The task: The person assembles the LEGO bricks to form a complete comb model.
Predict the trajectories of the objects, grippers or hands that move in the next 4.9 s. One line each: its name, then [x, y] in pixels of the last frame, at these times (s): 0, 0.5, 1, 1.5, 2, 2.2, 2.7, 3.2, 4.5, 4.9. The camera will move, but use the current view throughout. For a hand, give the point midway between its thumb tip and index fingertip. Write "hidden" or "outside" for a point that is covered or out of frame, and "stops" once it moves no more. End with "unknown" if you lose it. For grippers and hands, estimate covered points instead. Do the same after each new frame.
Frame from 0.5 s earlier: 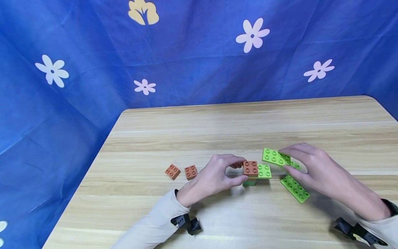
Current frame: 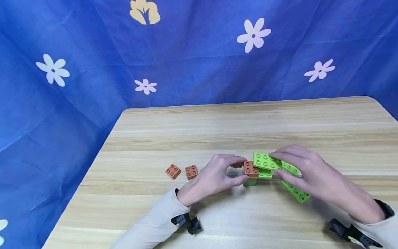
lime green 2x4 plate: [267, 162] [262, 164] stops
right hand: [262, 163] [256, 166] [253, 167] stops

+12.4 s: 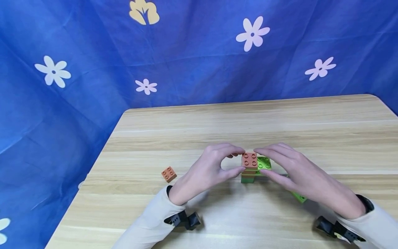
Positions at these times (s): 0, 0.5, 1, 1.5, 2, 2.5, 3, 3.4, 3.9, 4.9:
right hand: [247, 161] [242, 160] [242, 161] [242, 160] [242, 161] [255, 158] [269, 159] [274, 161] [278, 162] [279, 162]

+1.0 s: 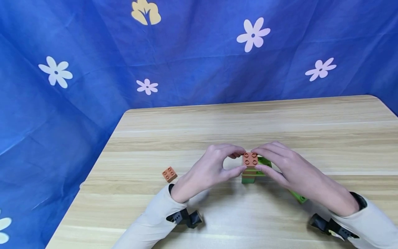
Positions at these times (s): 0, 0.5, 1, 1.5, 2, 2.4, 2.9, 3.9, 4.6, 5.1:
lime green 2x4 plate: hidden hidden hidden [288, 163] [288, 163] [288, 163] [289, 163] [289, 162] [289, 162] [287, 155]
right hand: [242, 160] [243, 160] [243, 160] [256, 157] [269, 159] [275, 161] [279, 162] [279, 162] [281, 162] [281, 157]

